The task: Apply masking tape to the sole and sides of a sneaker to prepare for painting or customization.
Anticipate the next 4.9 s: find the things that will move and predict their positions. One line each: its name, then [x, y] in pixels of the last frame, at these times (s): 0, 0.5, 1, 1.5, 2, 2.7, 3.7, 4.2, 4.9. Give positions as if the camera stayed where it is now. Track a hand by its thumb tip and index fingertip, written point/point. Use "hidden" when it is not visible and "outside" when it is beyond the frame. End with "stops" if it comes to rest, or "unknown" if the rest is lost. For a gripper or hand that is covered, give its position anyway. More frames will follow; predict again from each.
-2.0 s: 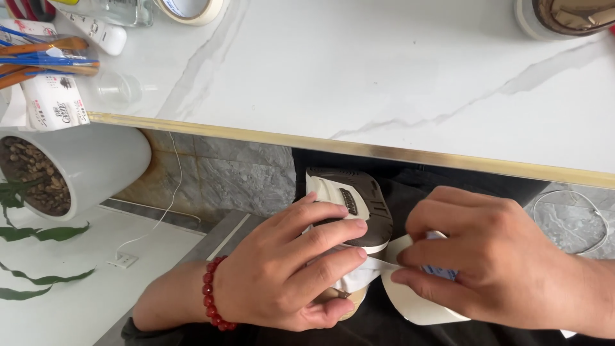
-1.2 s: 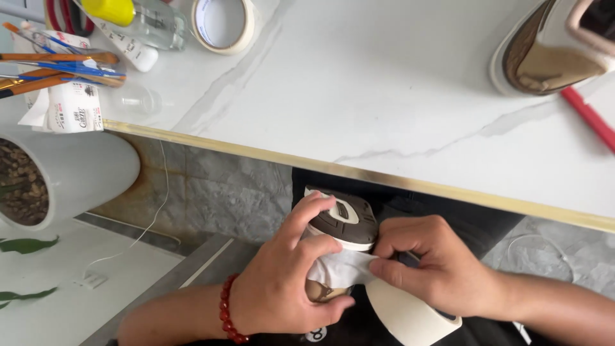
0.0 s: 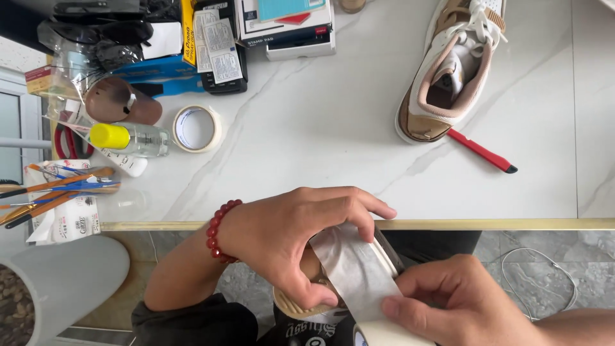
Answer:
white and tan sneaker with dark sole: [341, 264] [347, 244] [335, 245] [332, 239] [334, 235] [339, 233] [344, 228] [339, 224] [337, 225]
wide masking tape roll: [394, 336] [378, 323] [358, 324] [350, 323] [349, 321] [353, 322] [352, 315] [353, 302] [356, 309]
left hand: [326, 300]/[359, 239] [323, 275]/[355, 234] [322, 294]/[343, 232] [316, 292]/[342, 251] [318, 287]/[346, 240] [328, 268]/[356, 254] [331, 260]/[360, 244] [330, 258]/[354, 239] [324, 258]/[348, 237]
right hand: [391, 304]/[388, 313] [372, 286]/[371, 297] [362, 297]/[367, 309] [361, 298]/[364, 305] [360, 296]/[369, 307] [361, 301]/[361, 300] [359, 286]/[360, 296] [388, 312]/[361, 267] [363, 286]/[367, 254]

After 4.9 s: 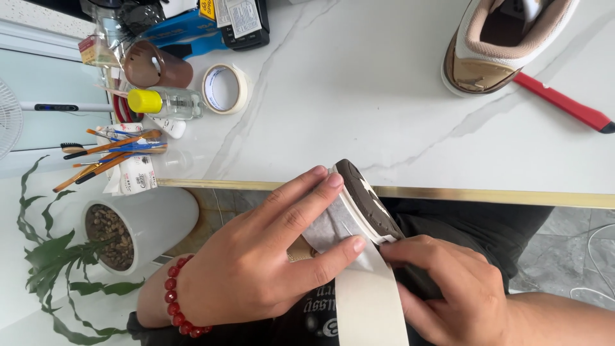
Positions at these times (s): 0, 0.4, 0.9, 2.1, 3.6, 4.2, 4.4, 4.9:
wide masking tape roll: [371, 312] [354, 315] [384, 321] [373, 313] [361, 309] stops
left hand: [329, 258]/[356, 238] [321, 261]/[350, 240] [317, 254]/[355, 233] [327, 248]/[355, 221] [344, 247]/[362, 228] [316, 243]/[364, 231] [343, 253]/[363, 232] [344, 252]/[359, 232]
right hand: [384, 285]/[389, 251] [379, 275]/[370, 264] [387, 302]/[362, 285] [371, 289]/[357, 273] [365, 286]/[350, 267] [367, 288]/[347, 268] [368, 289]/[347, 269] [373, 289]/[346, 265]

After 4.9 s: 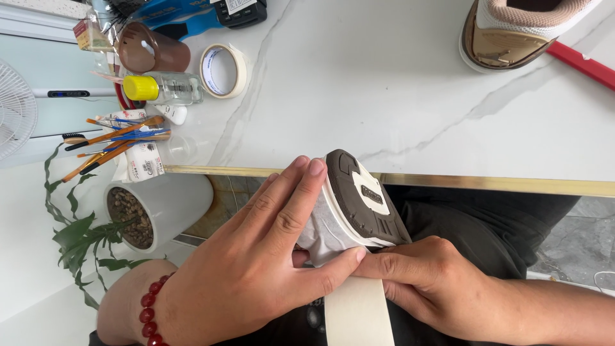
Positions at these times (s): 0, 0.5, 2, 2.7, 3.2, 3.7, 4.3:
white and tan sneaker with dark sole: [350, 211] [348, 203] [339, 188] [347, 184] [343, 180] stops
wide masking tape roll: [358, 312] [356, 311] [359, 297] [359, 290] [367, 293] stops
left hand: [339, 253]/[353, 232] [332, 249]/[362, 227] [317, 239]/[355, 226] [319, 220]/[359, 212] [331, 230]/[360, 209] [321, 223]/[362, 210] [326, 231]/[361, 207]
right hand: [374, 288]/[345, 264] [375, 284]/[343, 255] [385, 270]/[347, 237] [389, 273]/[350, 233] [392, 269]/[354, 233] [393, 269]/[355, 231] [397, 274]/[360, 243]

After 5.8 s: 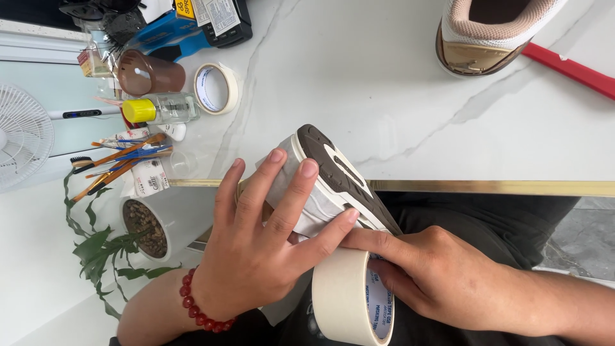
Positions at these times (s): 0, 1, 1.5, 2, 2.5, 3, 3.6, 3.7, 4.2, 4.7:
wide masking tape roll: [353, 297] [360, 293] [370, 300] [356, 299] [357, 300] [358, 302] [357, 301] [364, 302] [357, 305] [374, 310]
left hand: [331, 234]/[350, 209] [332, 233]/[343, 215] [324, 226]/[343, 214] [334, 236]/[346, 221] [325, 230]/[343, 219] [307, 223]/[340, 221] [310, 227]/[334, 215] [313, 226]/[334, 213] [350, 237]/[338, 218] [350, 234]/[342, 215]
right hand: [380, 277]/[338, 236] [383, 272]/[378, 234] [367, 263]/[362, 245] [379, 261]/[360, 241] [373, 265]/[361, 245] [369, 262]/[366, 250] [370, 260]/[369, 243] [374, 261]/[375, 243] [369, 298]/[368, 282] [389, 310]/[371, 287]

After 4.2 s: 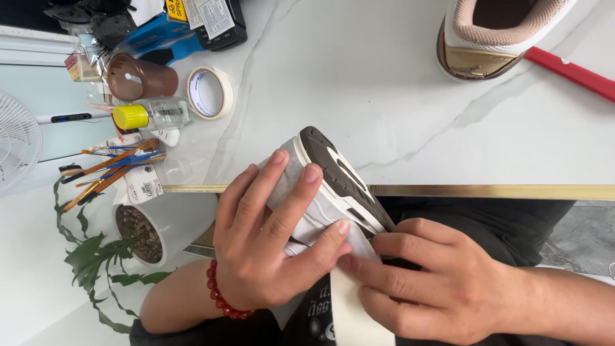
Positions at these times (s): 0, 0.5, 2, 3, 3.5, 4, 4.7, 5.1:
wide masking tape roll: [363, 308] [379, 311] [380, 308] [389, 303] [388, 303] [387, 301] [388, 291] [383, 293]
left hand: [354, 238]/[341, 218] [353, 235]/[345, 215] [343, 221]/[343, 208] [344, 217]/[349, 204] [346, 213]/[340, 216] [362, 216]/[346, 207] [350, 202]/[337, 199] [355, 213]/[344, 207]
right hand: [375, 299]/[374, 284] [394, 310]/[376, 288] [382, 276]/[391, 274] [390, 260]/[401, 261] [397, 267]/[398, 262] [392, 289]/[394, 268] [397, 271]/[401, 255] [394, 272]/[400, 260]

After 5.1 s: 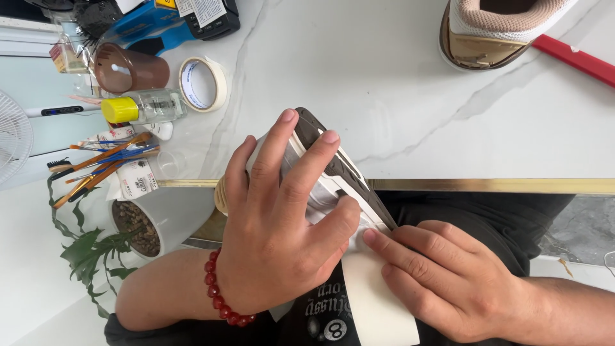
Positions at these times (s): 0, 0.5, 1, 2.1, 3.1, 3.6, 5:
white and tan sneaker with dark sole: [317, 185] [319, 185] [318, 183] [313, 193] [353, 201] [396, 211] [275, 193]
wide masking tape roll: [381, 300] [377, 300] [384, 300] [369, 309] [393, 247] [408, 253] [288, 160]
red utility knife: [578, 60] [578, 60] [578, 60] [578, 60] [578, 60] [607, 98] [331, 207]
left hand: [352, 216]/[342, 209] [361, 216]/[333, 207] [362, 218]/[339, 204] [329, 237]/[315, 212] [333, 207]/[313, 160] [367, 247]/[419, 161] [289, 197]/[239, 153]
right hand: [392, 277]/[398, 266] [393, 275]/[399, 269] [395, 274]/[398, 258] [386, 273]/[382, 255] [393, 221]/[360, 157] [591, 124]/outside [345, 214]/[321, 204]

